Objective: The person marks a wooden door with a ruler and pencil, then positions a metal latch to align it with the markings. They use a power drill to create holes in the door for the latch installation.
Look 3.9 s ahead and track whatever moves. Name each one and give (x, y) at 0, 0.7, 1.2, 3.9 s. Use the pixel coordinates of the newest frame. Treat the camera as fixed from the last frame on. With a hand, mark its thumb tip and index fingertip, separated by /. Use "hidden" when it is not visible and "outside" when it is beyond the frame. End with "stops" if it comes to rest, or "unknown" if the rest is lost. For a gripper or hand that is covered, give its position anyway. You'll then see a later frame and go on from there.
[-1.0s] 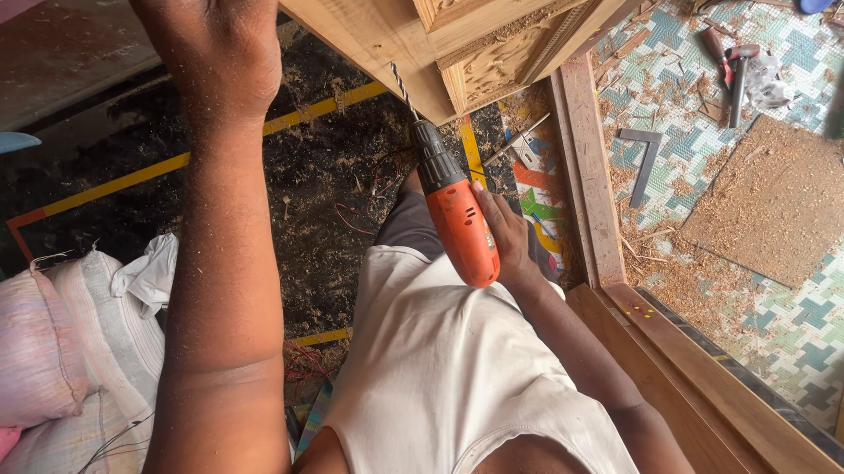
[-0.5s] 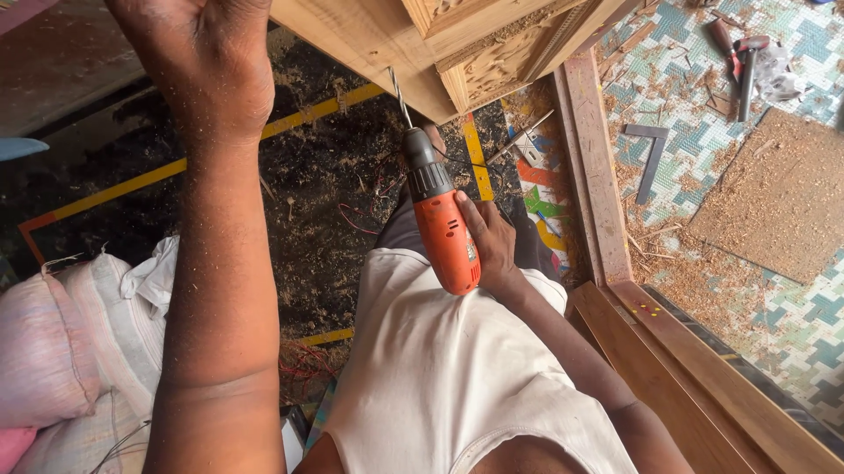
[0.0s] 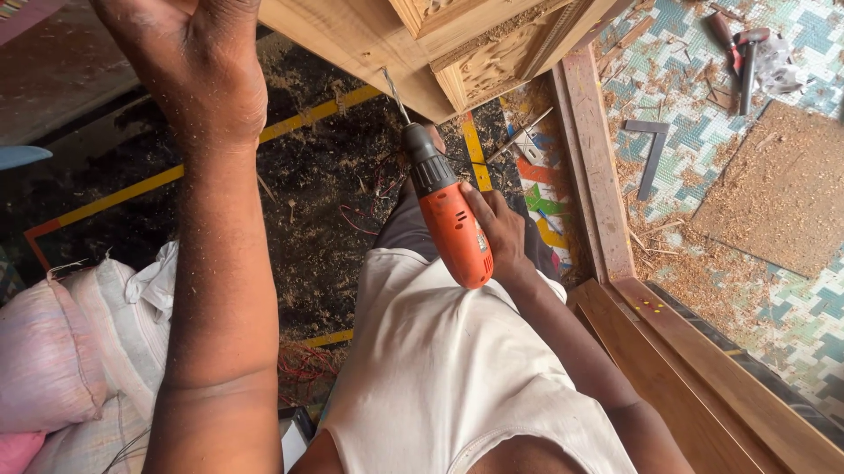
orange power drill: (448, 215) (443, 212) (441, 197) (428, 247)
right hand: (454, 223)/(466, 181) (454, 226)/(458, 182) (460, 208)/(451, 165) (447, 269)/(424, 228)

